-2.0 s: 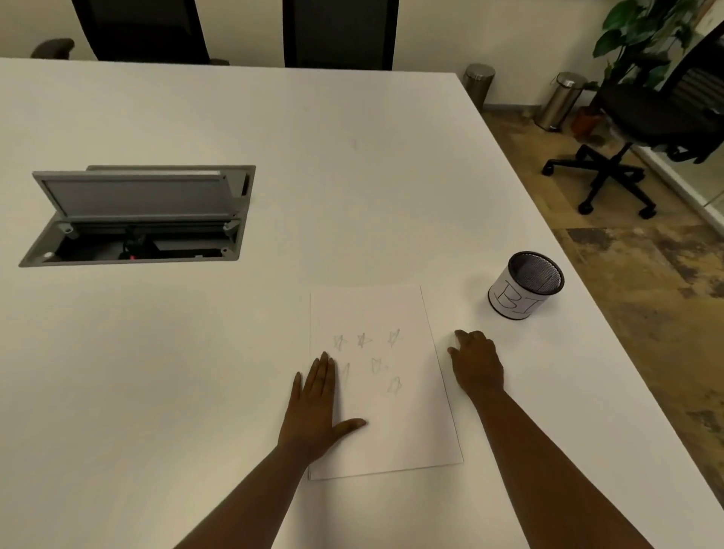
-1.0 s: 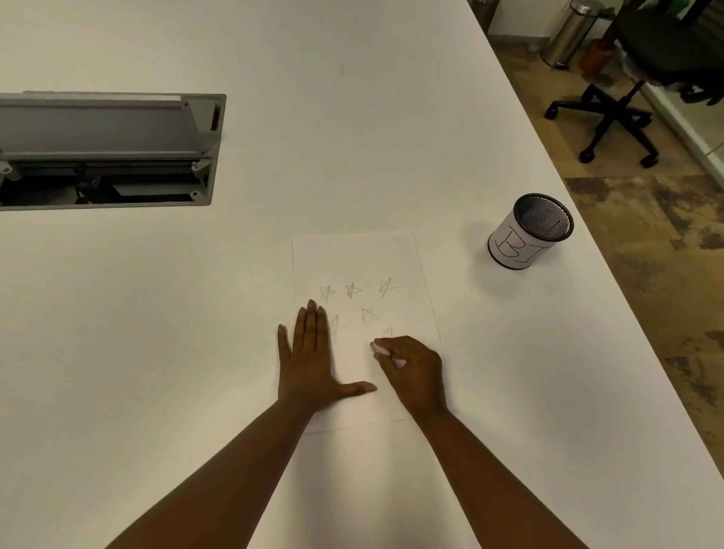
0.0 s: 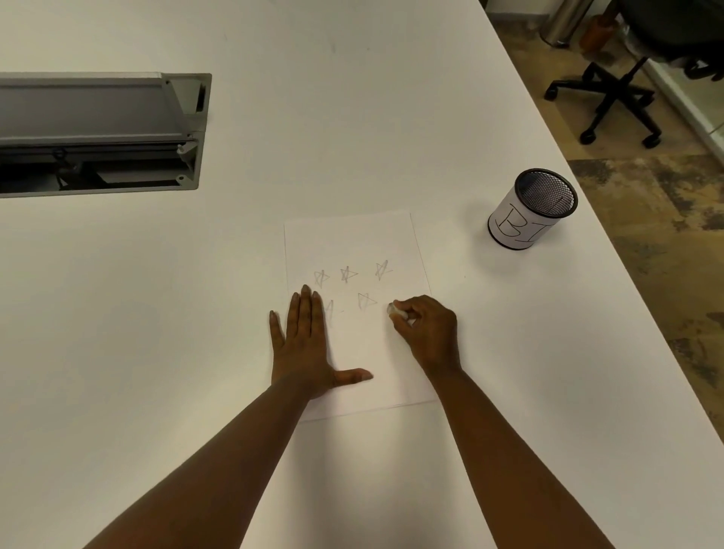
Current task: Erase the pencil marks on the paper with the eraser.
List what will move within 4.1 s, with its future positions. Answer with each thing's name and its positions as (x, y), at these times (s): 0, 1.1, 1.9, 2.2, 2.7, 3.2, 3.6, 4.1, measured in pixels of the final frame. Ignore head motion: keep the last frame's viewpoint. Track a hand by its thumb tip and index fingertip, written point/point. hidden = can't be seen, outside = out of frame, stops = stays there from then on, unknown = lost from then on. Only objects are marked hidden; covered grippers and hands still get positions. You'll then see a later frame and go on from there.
small white eraser: (398, 311) (380, 321) (337, 316) (325, 323) (326, 313) (328, 303) (348, 299) (338, 313)
left hand: (374, 373)/(313, 290) (372, 372)/(314, 289) (349, 355)/(302, 283) (340, 349)/(301, 282) stops
right hand: (391, 311)/(397, 308) (375, 321)/(381, 316) (333, 316)/(335, 311) (324, 323)/(327, 322) (323, 309)/(326, 303) (326, 299)/(331, 300) (346, 298)/(351, 293) (336, 314)/(342, 304)

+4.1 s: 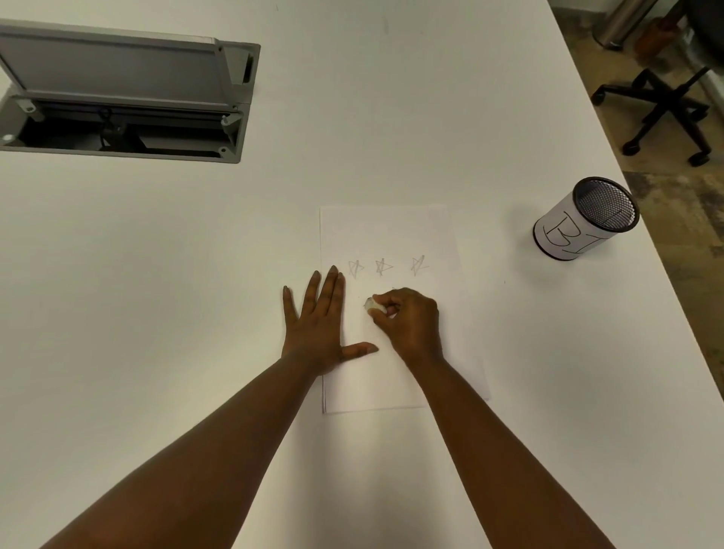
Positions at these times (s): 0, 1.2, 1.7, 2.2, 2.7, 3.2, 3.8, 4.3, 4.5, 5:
small white eraser: (373, 306) (415, 292) (401, 309) (398, 276) (397, 290) (409, 301) (413, 298) (409, 290) (402, 298) (398, 297)
left hand: (381, 346)/(340, 270) (384, 343)/(340, 265) (415, 331)/(374, 255) (418, 330)/(373, 256) (413, 329)/(373, 256) stops
right hand: (371, 306)/(377, 297) (413, 291)/(419, 287) (402, 313)/(405, 301) (397, 274)/(401, 266) (396, 289)/(400, 279) (410, 300)/(415, 291) (415, 296)/(417, 287) (409, 289)/(413, 282) (398, 297)/(403, 290) (396, 295)/(402, 289)

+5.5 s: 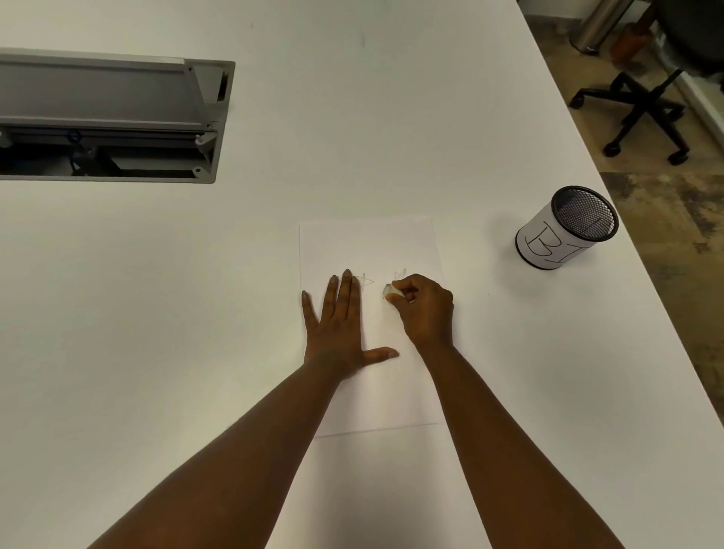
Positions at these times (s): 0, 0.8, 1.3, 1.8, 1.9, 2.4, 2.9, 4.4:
white sheet of paper: (377, 320) (392, 342) stops
small white eraser: (391, 291) (391, 309) (354, 304) (349, 308) (349, 309) (351, 298) (363, 285) (401, 287)
left hand: (398, 346)/(352, 272) (368, 353)/(328, 271) (371, 352)/(327, 269) (368, 347)/(326, 270) (367, 347)/(327, 270) (369, 348)/(326, 270) stops
right hand: (389, 291)/(398, 284) (389, 314)/(393, 301) (352, 304)/(352, 299) (349, 306)/(350, 296) (348, 307)/(351, 297) (350, 298)/(352, 288) (360, 284)/(365, 276) (399, 290)/(406, 281)

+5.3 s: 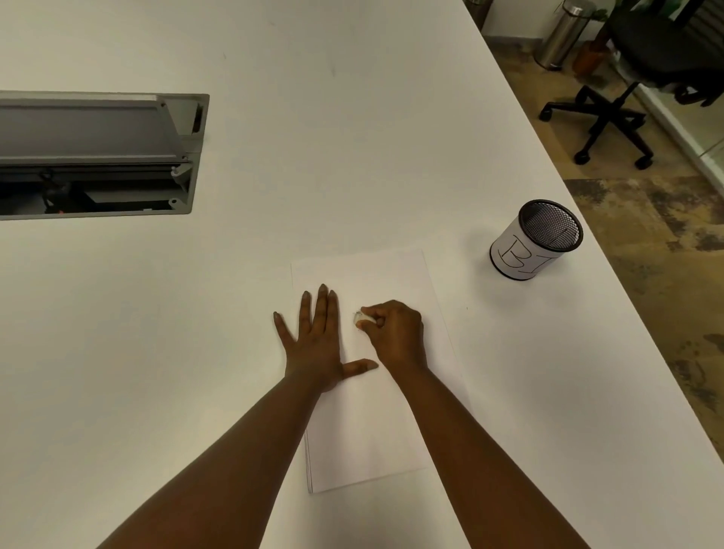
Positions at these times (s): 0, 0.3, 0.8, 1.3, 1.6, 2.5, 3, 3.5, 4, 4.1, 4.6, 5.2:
small white eraser: (363, 318) (361, 306) (357, 306) (368, 329) (364, 301) (373, 312) (366, 304) (358, 333) (380, 297) (400, 300) (405, 314) (395, 326)
left hand: (381, 361)/(329, 290) (378, 359)/(327, 288) (376, 359)/(329, 288) (376, 360)/(327, 289) (378, 358)/(325, 289) (377, 358)/(324, 288) (378, 358)/(325, 289) (378, 360)/(328, 289) (379, 358)/(326, 289) (377, 358)/(326, 288) (406, 367)/(354, 287) (405, 360)/(362, 288)
right hand: (359, 317)/(365, 307) (358, 305)/(364, 296) (354, 306)/(359, 295) (365, 328)/(373, 316) (361, 300)/(366, 291) (379, 313)/(378, 299) (365, 306)/(365, 299) (361, 333)/(355, 328) (378, 303)/(383, 294) (396, 304)/(403, 297) (403, 319)/(411, 310) (391, 326)/(399, 317)

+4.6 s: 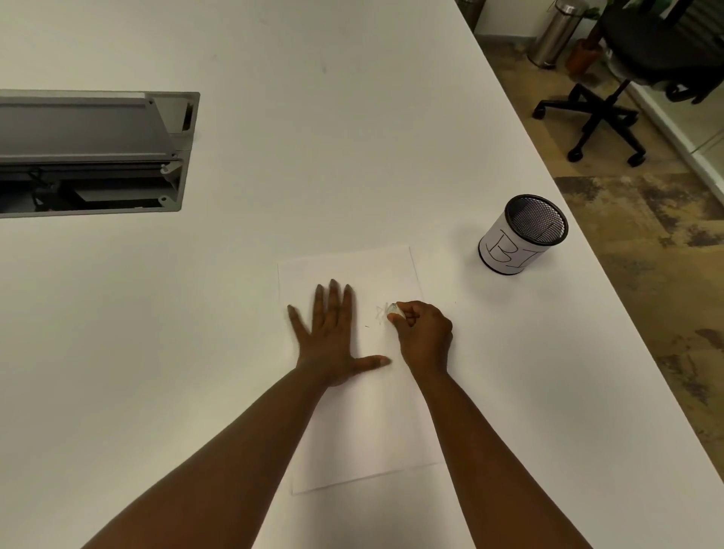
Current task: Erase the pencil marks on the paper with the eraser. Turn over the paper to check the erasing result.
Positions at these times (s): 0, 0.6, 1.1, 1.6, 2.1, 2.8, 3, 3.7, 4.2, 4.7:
small white eraser: (394, 309) (384, 320) (387, 294) (379, 312) (392, 297) (394, 293) (384, 324) (375, 318) (386, 299) (377, 305)
left hand: (394, 360)/(343, 282) (394, 354)/(352, 283) (400, 357)/(351, 283) (397, 356)/(352, 284) (399, 356)/(352, 283) (400, 357)/(352, 284) (397, 356)/(352, 283) (397, 361)/(351, 284) (400, 361)/(350, 284) (371, 299)/(392, 296)
right hand: (392, 313)/(400, 305) (380, 321)/(388, 312) (384, 296)/(390, 289) (377, 311)/(384, 303) (388, 298)/(396, 293) (393, 294)/(399, 287) (382, 325)/(388, 316) (376, 316)/(381, 308) (383, 299)/(388, 295) (377, 304)/(379, 294)

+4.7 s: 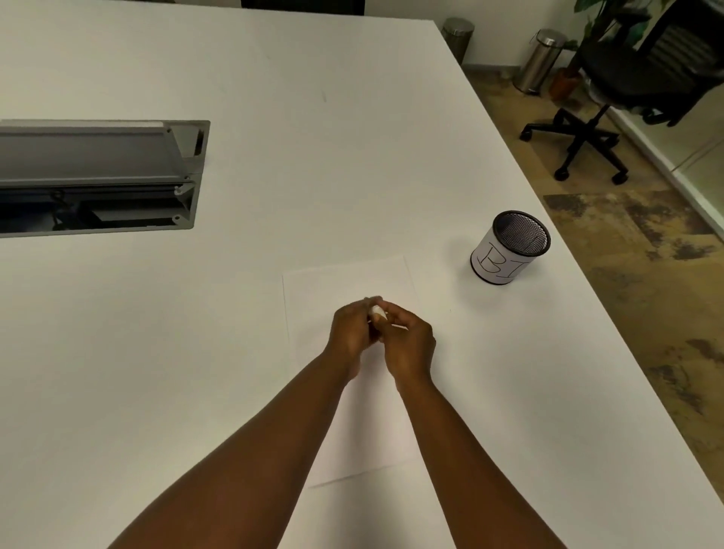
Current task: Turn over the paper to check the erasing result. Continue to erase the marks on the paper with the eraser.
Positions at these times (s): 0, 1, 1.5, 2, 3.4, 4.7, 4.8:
white sheet of paper: (362, 367) (363, 361) (374, 362) (431, 359) (385, 351) (359, 366) (359, 366)
small white eraser: (378, 312) (424, 349) (427, 360) (479, 334) (474, 344) (364, 377) (368, 364)
left hand: (372, 307)/(391, 304) (317, 355)/(309, 368) (329, 368)/(331, 353) (407, 348)/(407, 345) (345, 356)/(342, 344) (374, 408)/(316, 327) (377, 417)/(318, 328)
right hand: (378, 312)/(380, 303) (422, 352)/(431, 337) (428, 361)/(431, 352) (472, 328)/(466, 322) (474, 345)/(473, 344) (361, 378)/(359, 365) (365, 365)/(366, 353)

